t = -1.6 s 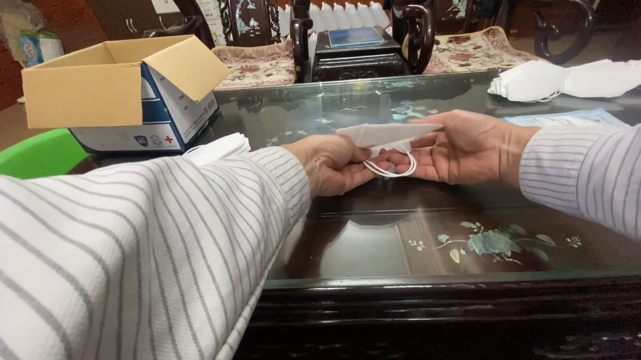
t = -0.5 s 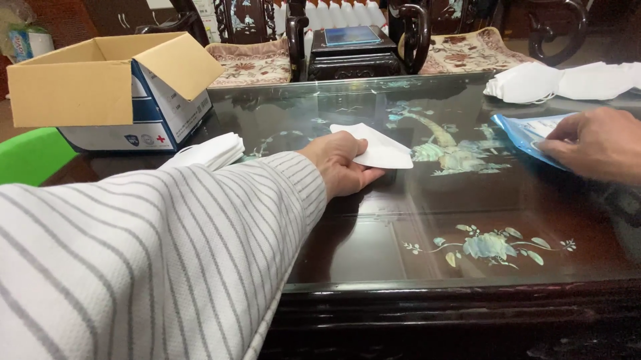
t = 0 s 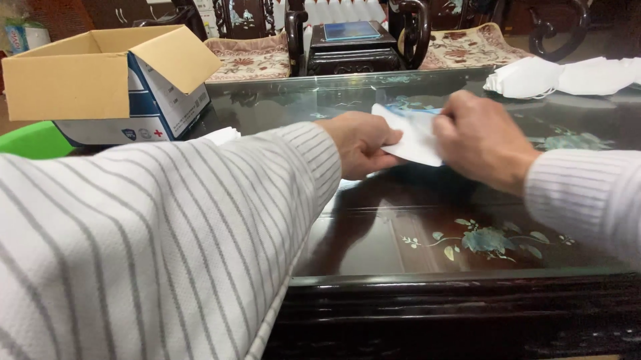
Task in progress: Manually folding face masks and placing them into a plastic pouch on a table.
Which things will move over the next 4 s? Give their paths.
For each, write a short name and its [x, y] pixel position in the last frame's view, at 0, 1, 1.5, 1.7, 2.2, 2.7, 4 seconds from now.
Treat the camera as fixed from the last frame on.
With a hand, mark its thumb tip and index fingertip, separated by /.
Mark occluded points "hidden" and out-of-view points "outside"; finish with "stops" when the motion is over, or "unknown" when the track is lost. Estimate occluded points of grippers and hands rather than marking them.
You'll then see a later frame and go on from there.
blue and white plastic pouch: [426, 122] [428, 157] [433, 157] [428, 160] [425, 152] [554, 140] [554, 138]
white face mask: [220, 134] [220, 134] [220, 134] [220, 134] [220, 134] [220, 134] [203, 125]
left hand: [399, 131]/[399, 134] [403, 176]/[403, 170] [406, 175]/[403, 167] [400, 173]/[399, 164] [329, 146]/[332, 144] [331, 149]/[337, 147] [191, 137]/[177, 139]
right hand: [442, 118]/[442, 131] [433, 129]/[433, 110] [426, 133]/[419, 117] [422, 138]/[416, 120] [430, 148]/[430, 126] [562, 132]/[568, 141] [563, 127]/[569, 126]

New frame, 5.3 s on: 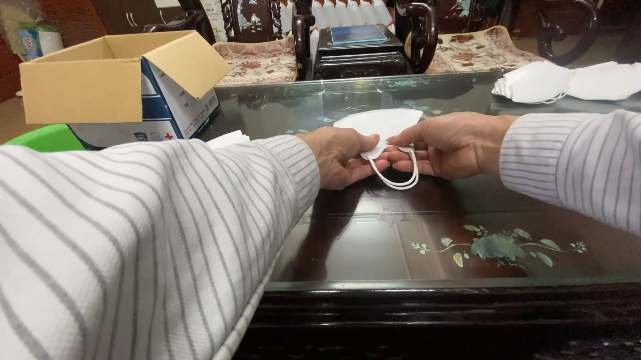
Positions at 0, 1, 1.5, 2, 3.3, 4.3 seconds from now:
blue and white plastic pouch: hidden [587, 114] [549, 144] [546, 135] [437, 156] [427, 156]
white face mask: [381, 127] [372, 135] [379, 143] [381, 144] hidden hidden
left hand: [376, 138]/[369, 146] [321, 106]/[364, 128] [366, 141]/[373, 136] [366, 141]/[374, 138] [402, 168]/[406, 166] [374, 146]/[369, 140]
right hand: [392, 142]/[389, 148] [393, 135]/[398, 136] [526, 125]/[554, 113] [535, 142]/[555, 139] [443, 129]/[448, 110] [425, 147]/[429, 129]

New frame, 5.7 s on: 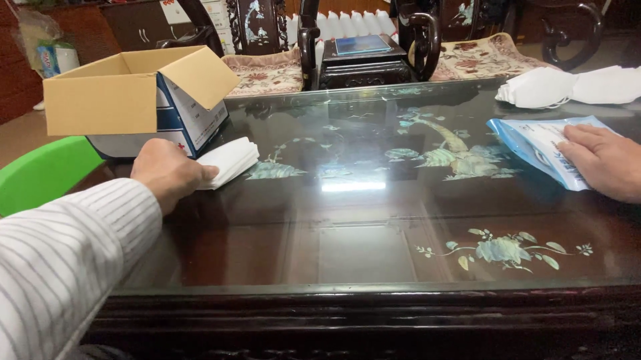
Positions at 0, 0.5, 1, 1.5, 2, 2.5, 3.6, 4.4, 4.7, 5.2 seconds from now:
blue and white plastic pouch: [549, 148] [549, 146] [545, 148] [555, 124] [555, 124] [555, 124] [524, 145] [411, 164] [431, 160] [439, 166]
white face mask: [226, 157] [221, 138] [365, 129] [370, 135] [371, 136] [380, 130] [373, 150] [389, 160] hidden hidden
left hand: [219, 173]/[191, 174] [208, 165]/[203, 162] [345, 145]/[341, 142] [359, 133]/[351, 149] [378, 146]/[369, 156] [372, 151]/[369, 155] [367, 149]/[369, 144] [385, 137]/[384, 145] [420, 131]/[432, 133] [422, 190]/[418, 181]
right hand: [561, 144]/[564, 131] [561, 142]/[561, 147] [555, 136]/[585, 117] [392, 144]/[388, 149] [395, 149]/[391, 154] [401, 146]/[391, 149] [510, 153]/[542, 132] [403, 126]/[415, 137] [441, 133]/[452, 119] [443, 141]/[443, 123]

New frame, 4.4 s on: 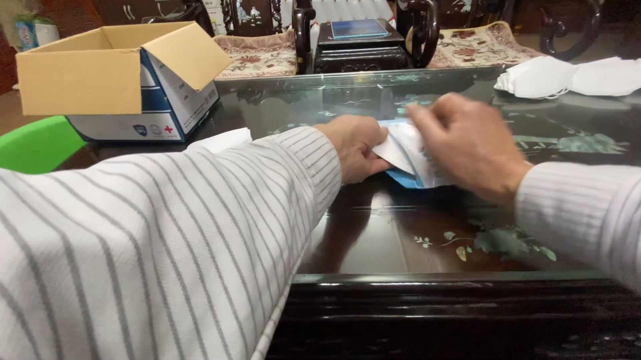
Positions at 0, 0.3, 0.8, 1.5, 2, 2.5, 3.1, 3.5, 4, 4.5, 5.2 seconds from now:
blue and white plastic pouch: [419, 155] [438, 151] [449, 158] [442, 156] [539, 142] [556, 136] [560, 136] [559, 136] [559, 136] [584, 120] [584, 120]
white face mask: [222, 139] [222, 139] [222, 139] [222, 139] [222, 139] [222, 139] [215, 141] [217, 117] [377, 125] [384, 116] [380, 120]
left hand: [387, 126]/[384, 133] [424, 120]/[436, 122] [421, 182]/[417, 172] [384, 165]/[373, 150] [336, 151]/[339, 147] [303, 136]/[301, 132] [212, 164]/[178, 137] [205, 130]/[198, 130] [352, 133]/[348, 131] [358, 128]/[358, 132] [368, 137]/[370, 149]
right hand: [409, 114]/[419, 127] [447, 123]/[457, 108] [449, 131]/[447, 112] [430, 146]/[433, 126] [540, 138]/[554, 154] [565, 130]/[576, 148] [567, 130]/[574, 144] [567, 127]/[577, 146] [564, 128]/[581, 149] [540, 69]/[544, 73] [389, 137]/[388, 141]

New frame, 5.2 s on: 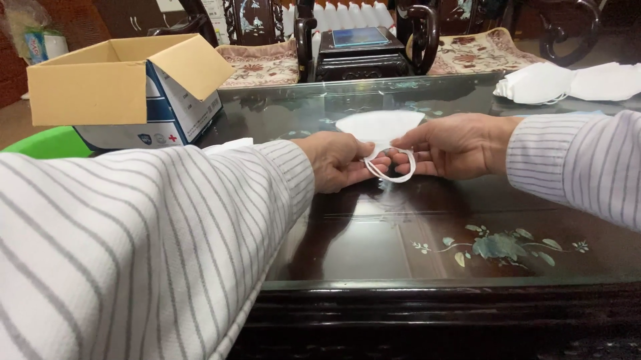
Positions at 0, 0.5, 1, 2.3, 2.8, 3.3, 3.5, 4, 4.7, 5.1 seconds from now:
blue and white plastic pouch: [581, 113] [581, 113] [581, 113] [449, 139] [420, 154] [441, 160] [440, 157] [432, 160] [519, 145] [555, 140]
white face mask: [381, 128] [387, 125] [381, 148] [412, 142] [389, 151] hidden hidden hidden hidden hidden
left hand: [370, 144]/[372, 156] [365, 149]/[369, 155] [345, 113]/[364, 134] [401, 134]/[402, 136] [381, 119]/[398, 130] [397, 172]/[401, 172] [365, 178]/[385, 183] [390, 184]/[384, 175] [332, 151]/[337, 148] [335, 150]/[335, 147]
right hand: [390, 144]/[389, 148] [397, 141]/[388, 146] [393, 142]/[401, 138] [461, 119]/[468, 135] [424, 121]/[443, 103] [442, 133]/[445, 112] [441, 136]/[441, 118] [428, 145]/[428, 126] [527, 138]/[539, 157] [573, 132]/[584, 153]

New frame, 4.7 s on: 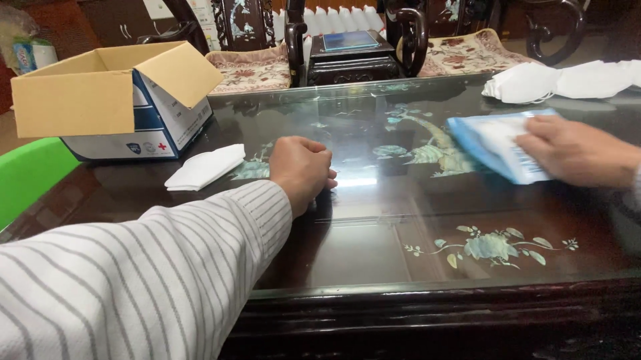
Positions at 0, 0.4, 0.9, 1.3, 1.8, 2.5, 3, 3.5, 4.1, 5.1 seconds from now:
blue and white plastic pouch: [506, 145] [541, 139] [545, 140] [542, 139] [542, 140] [541, 115] [541, 115] [541, 115] [541, 115] [426, 132]
white face mask: [205, 167] [205, 167] [213, 162] [210, 159] [349, 127] [360, 137] [362, 129] [371, 136] [365, 147] [404, 144]
left hand: [322, 156]/[327, 153] [325, 155]/[325, 152] [202, 182]/[174, 186] [201, 178]/[178, 158] [326, 130]/[319, 133] [359, 143]/[356, 151] [361, 150]/[358, 155] [357, 146]/[363, 149] [357, 147]/[356, 141] [390, 138]/[390, 139]
right hand: [515, 137]/[527, 156] [560, 131]/[572, 151] [560, 128]/[568, 149] [560, 128]/[568, 149] [554, 124]/[581, 109] [377, 143]/[374, 150] [381, 145]/[375, 149] [387, 142]/[378, 147] [474, 108]/[498, 95] [443, 122]/[448, 137]

